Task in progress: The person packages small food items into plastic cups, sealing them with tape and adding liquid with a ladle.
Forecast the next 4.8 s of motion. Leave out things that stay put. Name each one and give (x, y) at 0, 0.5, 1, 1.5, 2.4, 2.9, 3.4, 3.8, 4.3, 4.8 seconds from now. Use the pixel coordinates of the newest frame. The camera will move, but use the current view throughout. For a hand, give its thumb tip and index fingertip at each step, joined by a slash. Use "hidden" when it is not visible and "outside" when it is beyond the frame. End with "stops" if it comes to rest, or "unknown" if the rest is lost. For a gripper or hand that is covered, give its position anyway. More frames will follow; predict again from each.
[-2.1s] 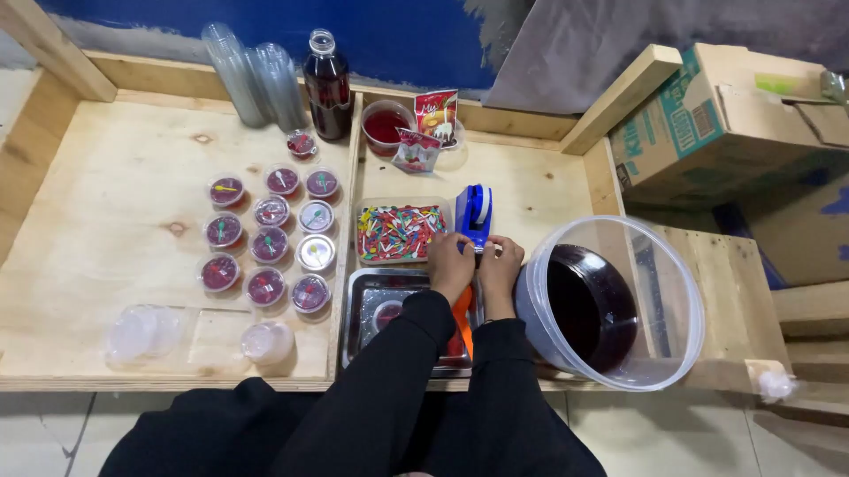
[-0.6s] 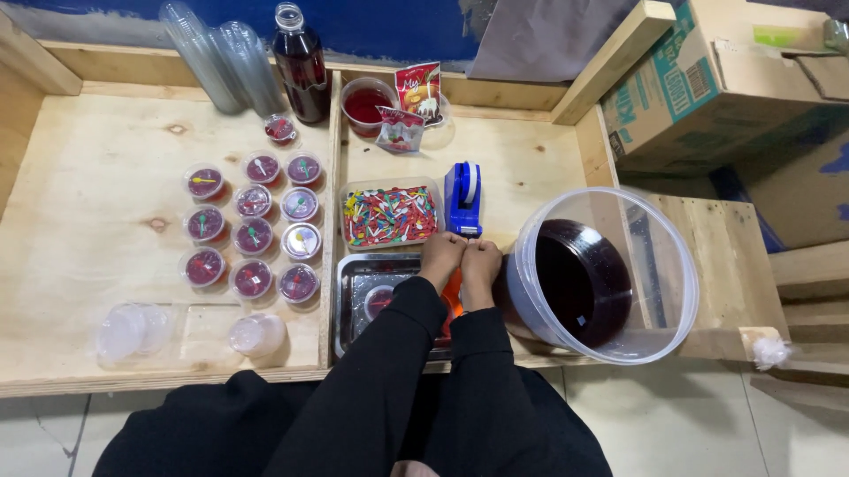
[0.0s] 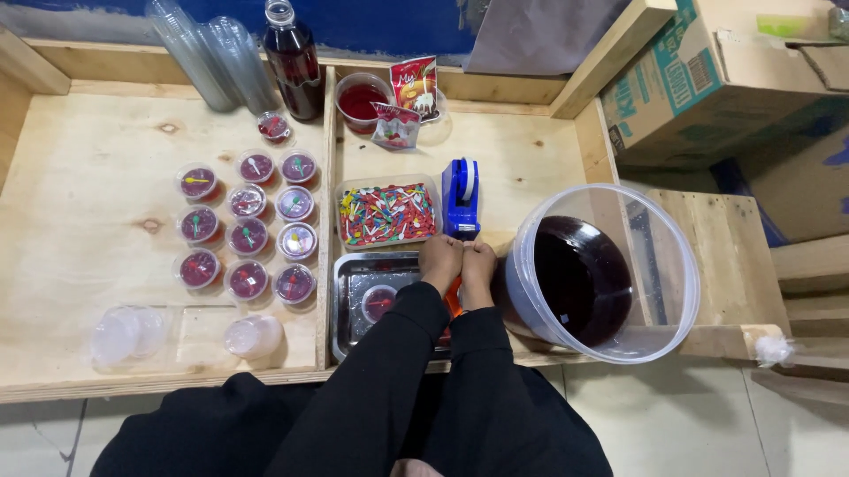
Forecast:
strip of clear tape: (463, 242) (426, 262) (372, 306) (377, 311) (385, 304) hidden hidden hidden hidden hidden
left hand: (455, 243)/(459, 248) (414, 273)/(419, 276) (361, 322)/(366, 320) (371, 322)/(375, 318) (380, 317)/(367, 307) (380, 315)/(365, 307) (383, 314)/(371, 306) (385, 313)/(373, 305) (376, 299)/(362, 281) (386, 296)/(380, 277)
right hand: (465, 247)/(463, 245) (439, 258)/(440, 254) (384, 310)/(382, 298) (385, 312)/(385, 308) (393, 300)/(396, 298) (390, 301)/(394, 300) (388, 302)/(394, 286) (390, 295)/(392, 289) (402, 296)/(409, 288) (381, 310)/(396, 299)

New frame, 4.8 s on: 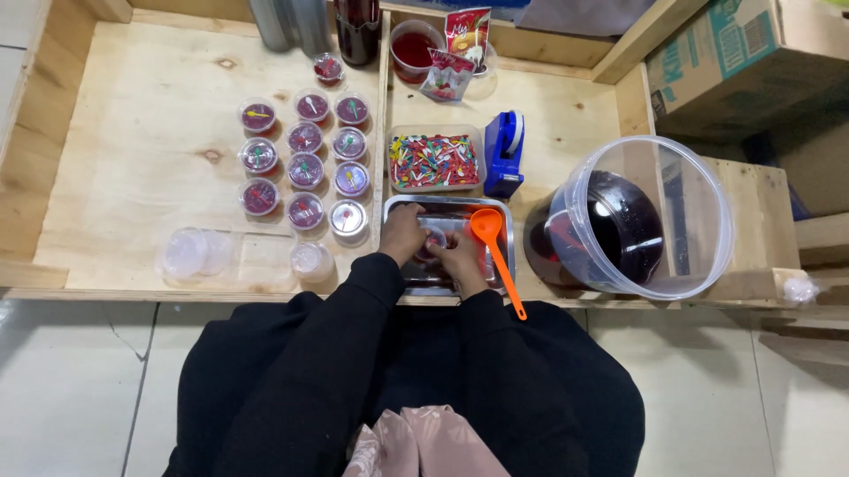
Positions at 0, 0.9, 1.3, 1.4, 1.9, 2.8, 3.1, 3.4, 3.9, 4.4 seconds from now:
left hand: (428, 233)/(422, 214) (415, 233)/(408, 223) (417, 263)/(404, 252) (415, 260)/(402, 252) (416, 247)/(399, 238) (420, 246)/(407, 239) (421, 226)/(409, 209) (431, 232)/(431, 210) (434, 238)/(435, 218) (430, 232)/(424, 219)
right hand: (420, 246)/(434, 239) (434, 252)/(440, 234) (439, 236)/(448, 222) (437, 240)/(445, 224) (426, 247)/(436, 236) (445, 225)/(443, 224) (437, 239)/(447, 231) (428, 247)/(441, 239) (424, 252)/(435, 241) (429, 260)/(430, 241)

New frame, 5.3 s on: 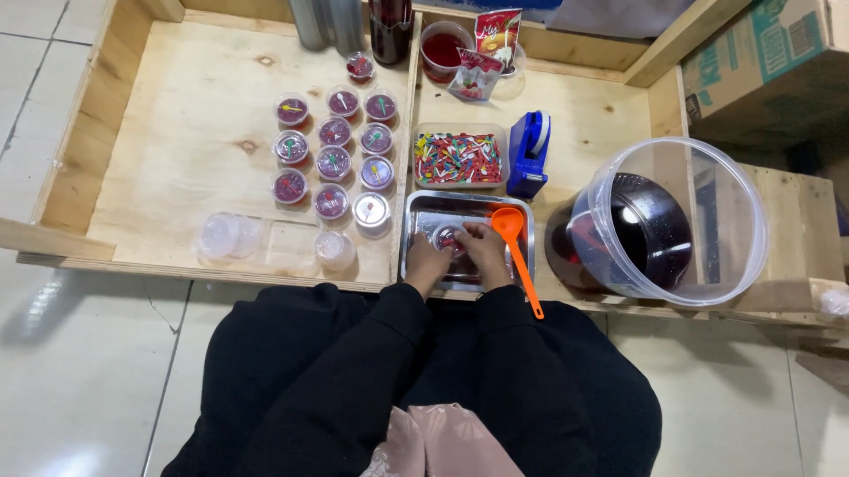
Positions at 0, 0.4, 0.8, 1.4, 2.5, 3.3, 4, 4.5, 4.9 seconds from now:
left hand: (449, 250)/(426, 239) (453, 248)/(430, 239) (455, 249)/(432, 240) (449, 225)/(437, 207) (449, 225)/(440, 211) (451, 246)/(428, 225) (447, 246)/(428, 224) (449, 223)/(436, 199) (454, 227)/(443, 201)

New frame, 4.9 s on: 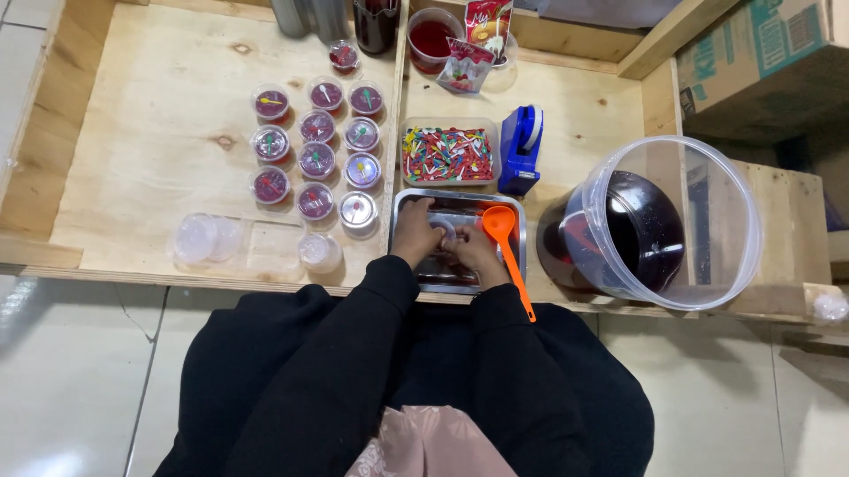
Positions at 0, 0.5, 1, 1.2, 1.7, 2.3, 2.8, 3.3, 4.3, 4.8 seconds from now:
lidded cup of red jelly with a pink spoon: (443, 237) (446, 238) (437, 242) (438, 242) (437, 242) (437, 244) (439, 246) (440, 247) (439, 246) (438, 219)
left hand: (442, 230)/(430, 202) (441, 228)/(436, 214) (430, 240)/(418, 222) (435, 252)/(417, 231) (435, 256)/(418, 239) (430, 252)/(423, 238) (425, 253)/(425, 236) (425, 254)/(420, 237) (425, 252)/(418, 234) (421, 230)/(418, 211)
right hand: (442, 244)/(450, 234) (439, 251)/(449, 236) (449, 237)/(459, 226) (448, 240)/(453, 227) (445, 238)/(449, 234) (451, 239)/(451, 231) (455, 241)/(456, 235) (453, 241)/(456, 235) (454, 239)/(454, 233) (457, 216)/(459, 209)

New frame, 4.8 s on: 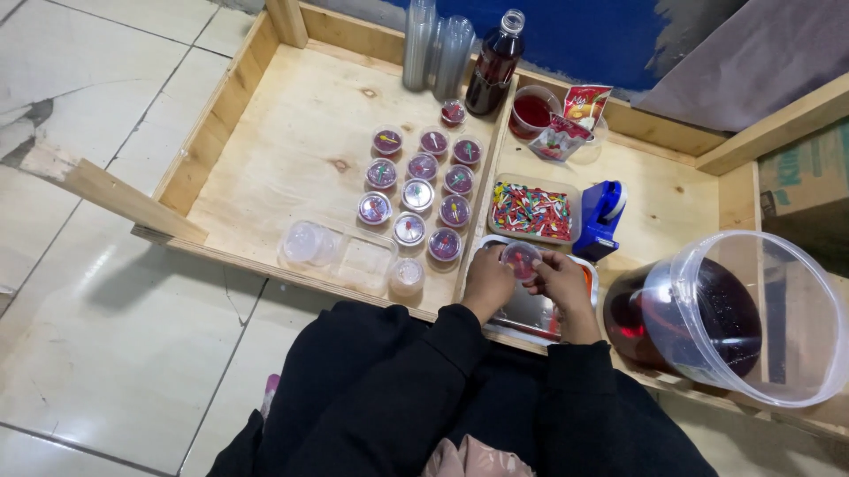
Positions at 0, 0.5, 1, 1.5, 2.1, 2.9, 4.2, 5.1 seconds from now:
lidded cup of red jelly with a pink spoon: (521, 261) (467, 176) (420, 125) (408, 107) (405, 124) stops
left hand: (506, 267)/(505, 250) (450, 177)/(449, 173) (402, 120)/(403, 116) (378, 118)/(384, 106) (373, 129)/(377, 115) (372, 138)/(374, 130) (369, 163)/(368, 154) (361, 186)/(362, 178)
right hand: (535, 263)/(536, 257) (481, 175)/(480, 172) (434, 119)/(431, 114) (421, 111)/(418, 106) (416, 125)/(420, 116) (404, 151)/(399, 146) (398, 143)/(402, 143) (418, 183)/(420, 180)

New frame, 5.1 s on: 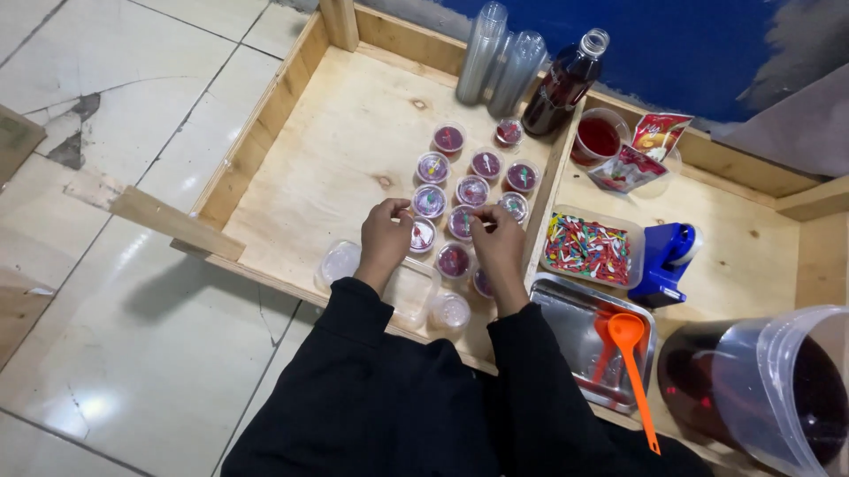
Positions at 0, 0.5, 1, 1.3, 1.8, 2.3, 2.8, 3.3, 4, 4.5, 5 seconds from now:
empty clear plastic cup: (451, 311) (451, 311) (463, 306) (465, 308) (501, 306) (619, 327) (576, 323) (575, 329) (589, 335) (627, 366) hidden
orange plastic ladle: (631, 362) (631, 362) (631, 362) (631, 362) (631, 362) (631, 362) (631, 362) (635, 353) (653, 349) (644, 330) (657, 318)
left hand: (407, 217)/(409, 206) (441, 274)/(442, 277) (455, 287)/(449, 294) (457, 295)/(450, 300) (490, 313)/(488, 297) (607, 324)/(598, 309) (566, 326)/(555, 320) (563, 331)/(552, 314) (581, 330)/(580, 315) (629, 343)/(646, 334) (604, 310)/(634, 293)
right hand: (472, 221)/(473, 216) (482, 299)/(473, 290) (482, 317)/(475, 304) (482, 318)/(476, 307) (519, 313)/(515, 301) (626, 330)/(642, 312) (578, 349)/(580, 343) (642, 379)/(651, 377) (652, 377)/(656, 377) (653, 371)/(642, 366) (647, 358)/(661, 338)

